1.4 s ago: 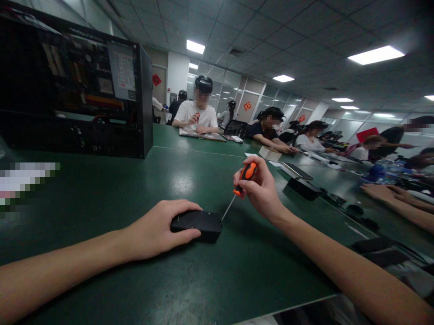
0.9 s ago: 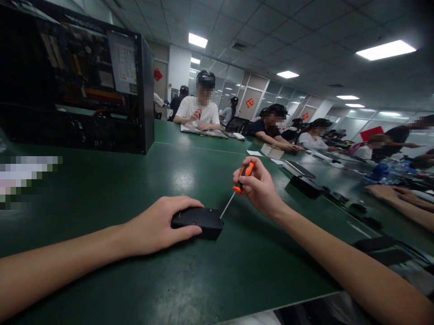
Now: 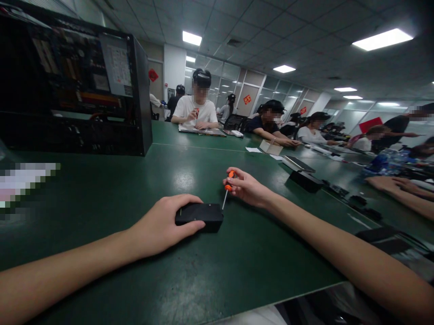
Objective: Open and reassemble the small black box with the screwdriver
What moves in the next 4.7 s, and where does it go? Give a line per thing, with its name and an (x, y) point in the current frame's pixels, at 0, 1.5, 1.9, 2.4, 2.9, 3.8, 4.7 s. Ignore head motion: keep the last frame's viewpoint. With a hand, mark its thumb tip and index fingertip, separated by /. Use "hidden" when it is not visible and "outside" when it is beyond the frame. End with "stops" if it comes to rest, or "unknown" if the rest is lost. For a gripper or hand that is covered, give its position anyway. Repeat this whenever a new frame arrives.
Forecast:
orange and black screwdriver: (229, 186) (224, 193) (225, 194) (223, 194) (213, 195) hidden (218, 194)
small black box with circuit board: (199, 221) (200, 218) (201, 220) (199, 221) (199, 221) (199, 221) (334, 197)
flat black box lid: (199, 212) (199, 210) (200, 211) (199, 204) (178, 180) (187, 184) (209, 219)
left hand: (203, 222)/(205, 208) (201, 219)/(199, 203) (200, 220)/(199, 205) (199, 208)/(199, 201) (175, 172)/(175, 182) (182, 190)/(186, 181) (202, 214)/(204, 210)
right hand: (225, 180)/(228, 173) (224, 201)/(226, 195) (225, 200)/(229, 194) (222, 201)/(225, 196) (216, 201)/(216, 197) (203, 247)/(192, 199) (339, 199)/(339, 194)

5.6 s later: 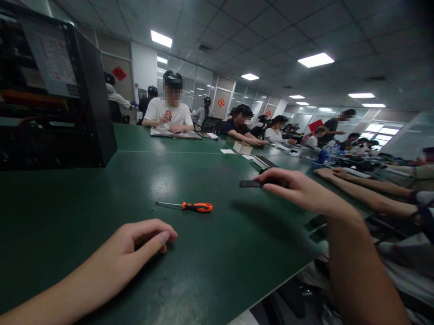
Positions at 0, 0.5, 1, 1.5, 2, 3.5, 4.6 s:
flat black box lid: (256, 183) (300, 186) stops
left hand: (173, 235)/(177, 242) (175, 240)/(174, 256) (174, 238)/(171, 257) (174, 237)/(172, 256) (171, 231)/(170, 246) stops
right hand: (264, 186)/(259, 183) (304, 189)/(303, 189) (302, 183)/(302, 185) (284, 172)/(289, 180) (285, 176)/(288, 184) (282, 172)/(290, 184) (282, 176)/(289, 184)

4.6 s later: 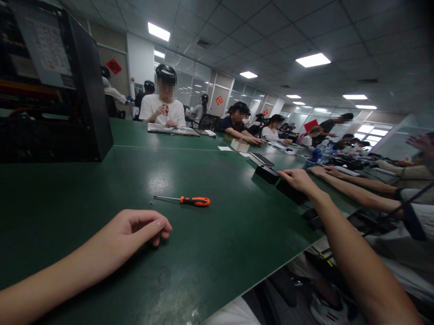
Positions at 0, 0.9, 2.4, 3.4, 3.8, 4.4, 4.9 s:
orange and black screwdriver: (186, 200) (186, 200) (186, 200) (185, 175) (181, 193) (178, 196) (176, 195)
small black box with circuit board: (267, 176) (267, 176) (179, 228) (177, 233) stops
flat black box lid: (269, 171) (269, 171) (178, 222) stops
left hand: (170, 222)/(169, 238) (172, 230)/(172, 246) (168, 234)/(174, 217) (170, 241)/(173, 221) stops
right hand: (277, 173)/(284, 181) (276, 174)/(282, 182) (185, 228)/(181, 214) (193, 149)/(190, 149) (191, 182)/(180, 175) (188, 183)/(178, 176) (185, 183)/(175, 175)

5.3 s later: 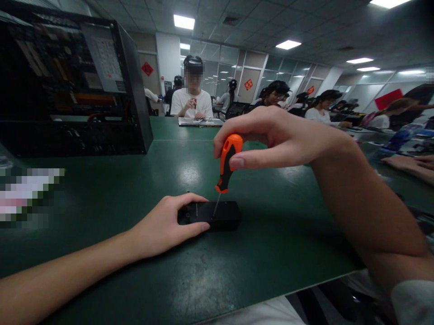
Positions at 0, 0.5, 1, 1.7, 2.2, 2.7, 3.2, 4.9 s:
orange and black screwdriver: (224, 181) (224, 183) (226, 188) (238, 170) (242, 166) (240, 167) (243, 168) hidden
small black box with circuit board: (212, 218) (213, 218) (213, 218) (212, 219) (212, 219) (212, 219) (213, 219) (206, 226)
flat black box lid: (212, 210) (213, 211) (213, 211) (212, 211) (212, 211) (212, 211) (213, 211) (206, 218)
right hand: (231, 166)/(217, 163) (216, 178)/(207, 173) (221, 191)/(209, 180) (243, 172)/(210, 148) (246, 164)/(215, 145) (246, 164)/(217, 151) (249, 164)/(220, 151) unknown

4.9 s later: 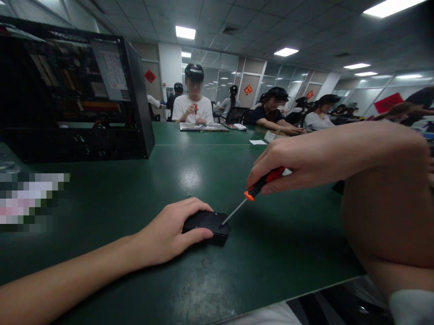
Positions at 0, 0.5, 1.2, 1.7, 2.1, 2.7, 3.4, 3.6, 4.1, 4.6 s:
orange and black screwdriver: hidden (258, 192) (246, 187) (236, 195) (240, 196) (248, 213) (230, 207) (229, 206) (231, 202) (225, 200)
small black box with circuit board: (207, 229) (207, 229) (207, 230) (207, 231) (206, 230) (206, 228) (204, 226) (203, 225) (202, 224) (202, 222)
flat black box lid: (207, 222) (207, 221) (207, 221) (207, 222) (206, 223) (206, 220) (203, 215) (202, 212) stops
left hand: (212, 233)/(215, 218) (212, 230)/(214, 218) (212, 232)/(215, 218) (211, 232)/(216, 216) (210, 233)/(214, 216) (211, 231)/(215, 215) (202, 229)/(205, 209) (203, 226)/(204, 207) (203, 221)/(203, 204) (197, 224)/(201, 204)

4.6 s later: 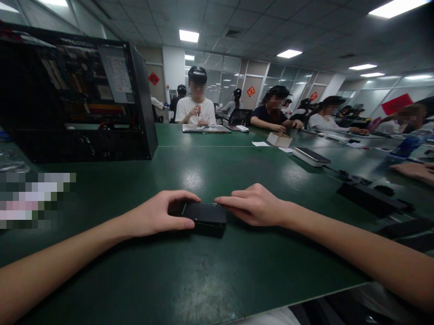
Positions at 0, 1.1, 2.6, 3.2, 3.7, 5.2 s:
orange and black screwdriver: (227, 201) (231, 200) (213, 194) stops
small black box with circuit board: (203, 223) (205, 222) (207, 223) (216, 217) (312, 163) (317, 174)
flat black box lid: (203, 212) (205, 211) (202, 204) (188, 181) (191, 184) (290, 145)
left hand: (198, 225)/(202, 206) (201, 223)/(204, 205) (200, 207)/(201, 200) (183, 175)/(176, 199) (189, 179)/(184, 198) (200, 204)/(203, 198)
right hand: (230, 209)/(216, 201) (235, 208)/(224, 202) (222, 225)/(215, 200) (217, 224)/(205, 189) (303, 156)/(309, 151) (286, 150)/(287, 150)

